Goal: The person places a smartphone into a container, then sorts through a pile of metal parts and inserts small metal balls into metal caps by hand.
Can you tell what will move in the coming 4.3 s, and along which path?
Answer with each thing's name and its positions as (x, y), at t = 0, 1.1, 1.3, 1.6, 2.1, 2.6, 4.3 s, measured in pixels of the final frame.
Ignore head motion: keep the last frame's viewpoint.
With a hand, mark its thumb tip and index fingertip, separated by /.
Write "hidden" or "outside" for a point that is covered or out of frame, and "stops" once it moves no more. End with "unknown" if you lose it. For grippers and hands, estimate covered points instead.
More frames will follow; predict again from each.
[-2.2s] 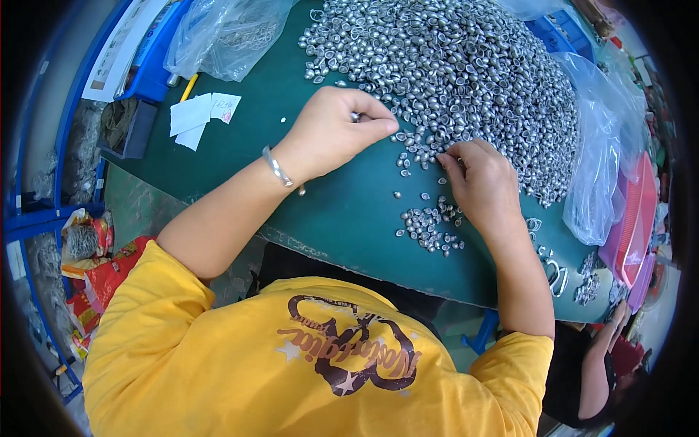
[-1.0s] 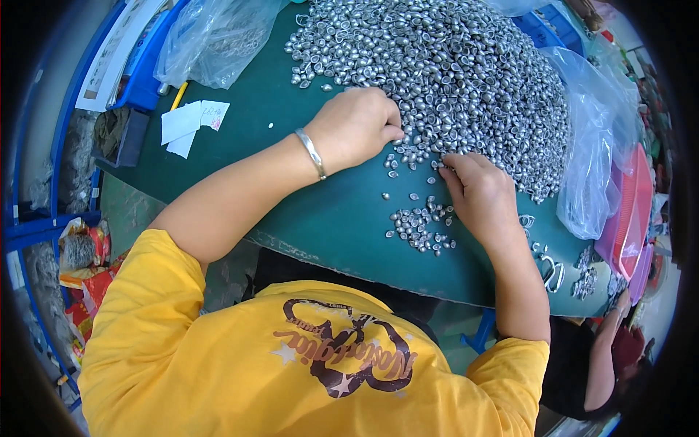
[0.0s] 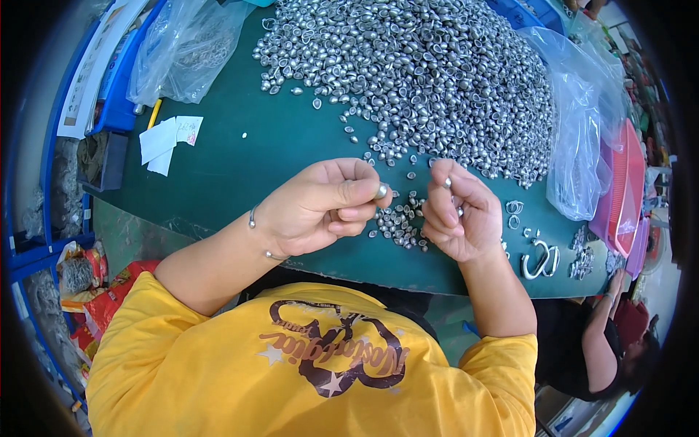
handful of silver metal caps: hidden (372, 132) (367, 155) (357, 197) (363, 185) hidden hidden
handful of silver metal caps: (460, 210) hidden hidden (495, 194) hidden hidden hidden
small silver metal cap: hidden (411, 148) (391, 157) (393, 172) hidden hidden hidden
left hand: (369, 183)/(379, 186) (396, 145)/(391, 149) (384, 150)/(389, 154) (381, 163)/(395, 171) (385, 160)/(395, 170) (433, 161)/(425, 156) (438, 179)/(442, 169)
right hand: (460, 174)/(443, 176) (490, 196)/(486, 199) (516, 197)/(510, 193) (510, 181)/(504, 179) (465, 170)/(461, 167) (457, 181)/(457, 180) (451, 181)/(453, 175)

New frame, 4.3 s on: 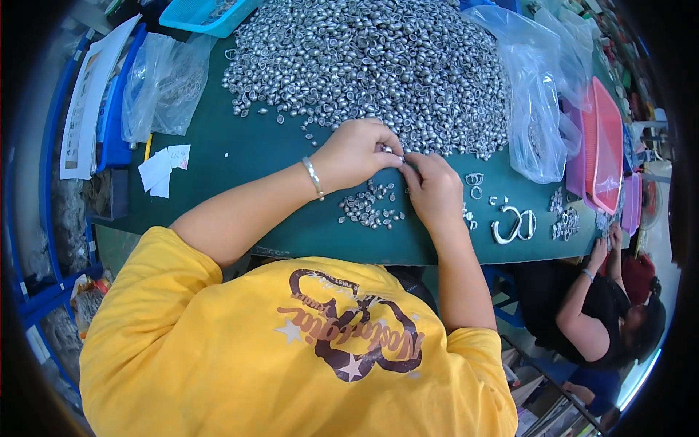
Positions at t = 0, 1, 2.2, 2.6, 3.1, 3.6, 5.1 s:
handful of silver metal caps: hidden hidden hidden (333, 166) (319, 195) hidden (341, 113)
small silver metal cap: hidden hidden (365, 166) (364, 168) (348, 170) (367, 164) hidden
left hand: (394, 164)/(397, 155) (375, 151)/(377, 142) (352, 164)/(359, 165) (354, 174)/(361, 162) (342, 164)/(356, 167) (359, 158)/(363, 160) (367, 117)/(365, 113)
right hand: (408, 164)/(410, 158) (411, 153)/(416, 152) (394, 148)/(395, 148) (386, 136)/(388, 130) (395, 165)/(389, 158) (399, 161)/(400, 156) (446, 156)/(440, 153)

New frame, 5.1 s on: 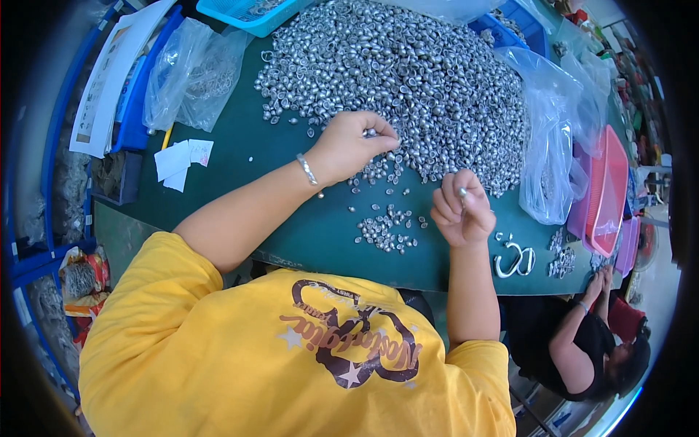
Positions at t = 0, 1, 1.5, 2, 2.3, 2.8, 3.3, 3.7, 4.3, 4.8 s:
handful of silver metal caps: (369, 133) (363, 153) (357, 158) (356, 164) (354, 201) (342, 162) hidden hidden hidden (351, 185)
left hand: (394, 142)/(392, 137) (386, 157)/(389, 154) (381, 162)/(383, 162) (382, 166)/(381, 168) (384, 167)/(387, 180) (367, 146)/(364, 151) (386, 157)/(387, 150) (383, 160)/(383, 152) (380, 162)/(390, 162) (378, 172)/(395, 173)
right hand: (465, 191)/(460, 188) (437, 163)/(425, 176) (418, 155)/(418, 146) (436, 165)/(431, 171) (443, 171)/(437, 184) (417, 173)/(417, 170) (435, 195)/(431, 190) (423, 174)/(417, 172) (414, 163)/(416, 157) (430, 186)/(423, 181)

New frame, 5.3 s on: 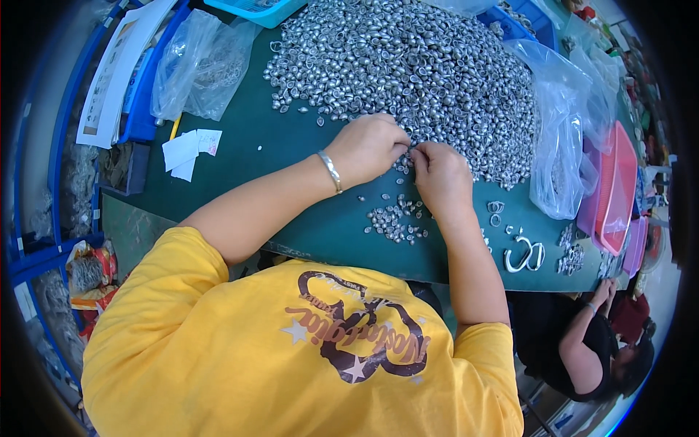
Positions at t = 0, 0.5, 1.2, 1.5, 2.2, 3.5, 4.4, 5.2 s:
handful of silver metal caps: (378, 159) (393, 146) (360, 161) (358, 163) (344, 135) (343, 145) (322, 136) (206, 134)
handful of silver metal caps: hidden hidden hidden (439, 188) hidden (422, 163) (430, 205) hidden
small silver metal cap: hidden (451, 176) (399, 162) (410, 179) hidden hidden hidden hidden
small silver metal cap: hidden (420, 158) (388, 168) (387, 169) hidden hidden hidden hidden
small silver metal cap: hidden hidden hidden hidden hidden (374, 148) (347, 132) (208, 86)
left hand: (404, 148)/(407, 141) (412, 158)/(412, 154) (385, 175)/(388, 162) (381, 176)/(385, 165) (364, 137)/(363, 134) (367, 154)/(373, 148) (346, 136)/(348, 126) (194, 95)/(200, 86)
right hand: (415, 151)/(419, 152) (455, 180)/(449, 174) (407, 167)/(406, 157) (409, 186)/(408, 174) (400, 140)/(406, 139) (395, 156)/(395, 147) (407, 195)/(407, 190) (399, 178)/(399, 171)

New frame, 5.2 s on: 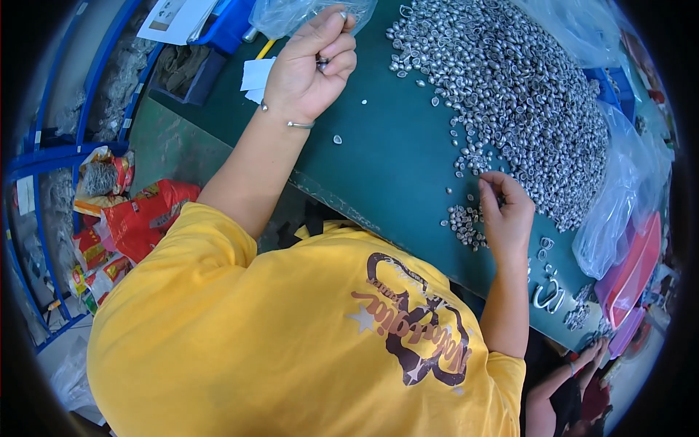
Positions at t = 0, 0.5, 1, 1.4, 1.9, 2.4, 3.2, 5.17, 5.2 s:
handful of silver metal caps: (321, 63) (304, 111) (339, 131) (403, 141) (436, 153) (430, 155) (430, 164) (459, 163) (455, 161)
handful of silver metal caps: hidden hidden (435, 155) (482, 166) hidden hidden hidden hidden hidden
small silver metal cap: (344, 15) (334, 66) (374, 99) (447, 119) hidden hidden hidden hidden hidden
small silver metal cap: (337, 140) (335, 140) (403, 150) (471, 147) (508, 143) hidden hidden hidden hidden
large silver metal piece: hidden hidden hidden hidden (611, 92) (611, 92) (619, 118) hidden hidden
left hand: (324, 18)/(335, 11) (324, 72)/(334, 64) (363, 101)/(374, 93) (435, 116)/(442, 116) (471, 129)/(476, 137) (467, 134)/(473, 141) (465, 146)/(469, 153) (482, 145)/(492, 160) (478, 141)/(489, 155)
right hand: (484, 184)/(486, 178) (346, 144)/(355, 144) (402, 153)/(396, 146) (460, 149)/(454, 139) (492, 144)/(492, 132) (612, 106)/(623, 110) (612, 119)/(629, 123) (631, 98)/(621, 102) (620, 91)/(610, 96)

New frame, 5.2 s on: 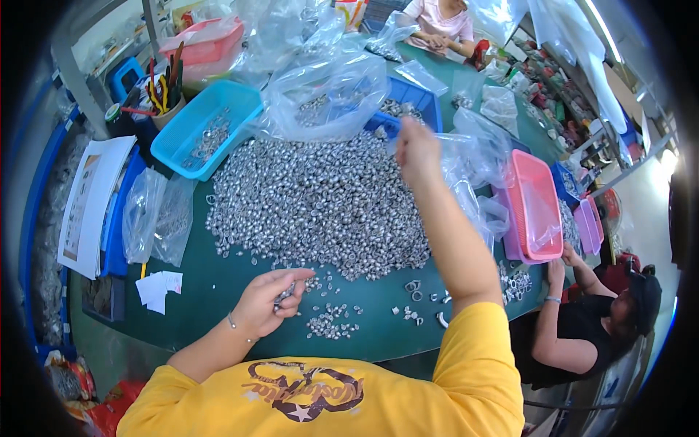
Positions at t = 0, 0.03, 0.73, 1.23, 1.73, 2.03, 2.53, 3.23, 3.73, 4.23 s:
handful of silver metal caps: (284, 295) (281, 296) (296, 308) (293, 301) (295, 307) (289, 316) (292, 312) (291, 327) (260, 261) (237, 198)
handful of silver metal caps: hidden hidden hidden hidden (362, 301) (361, 306) (357, 310) (354, 316) (359, 298) (364, 282)
small silver metal cap: hidden hidden hidden hidden (334, 293) (334, 299) (330, 304) (327, 309) hidden hidden
left hand: (291, 274)/(308, 276) (287, 273)/(304, 274) (301, 289)/(315, 294) (308, 299)/(311, 299) (306, 287)/(318, 288) (302, 299)/(315, 293) (306, 305)/(317, 299) (313, 308)/(319, 311) (293, 261)/(292, 267) (235, 172)/(250, 167)
right hand: (399, 118)/(395, 130) (387, 124)/(382, 137) (312, 300)/(314, 292) (314, 298)/(314, 294) (334, 299)/(336, 290) (334, 304)/(334, 295) (330, 310)/(329, 299) (327, 314)/(325, 303) (333, 304)/(332, 292) (371, 257)/(353, 250)

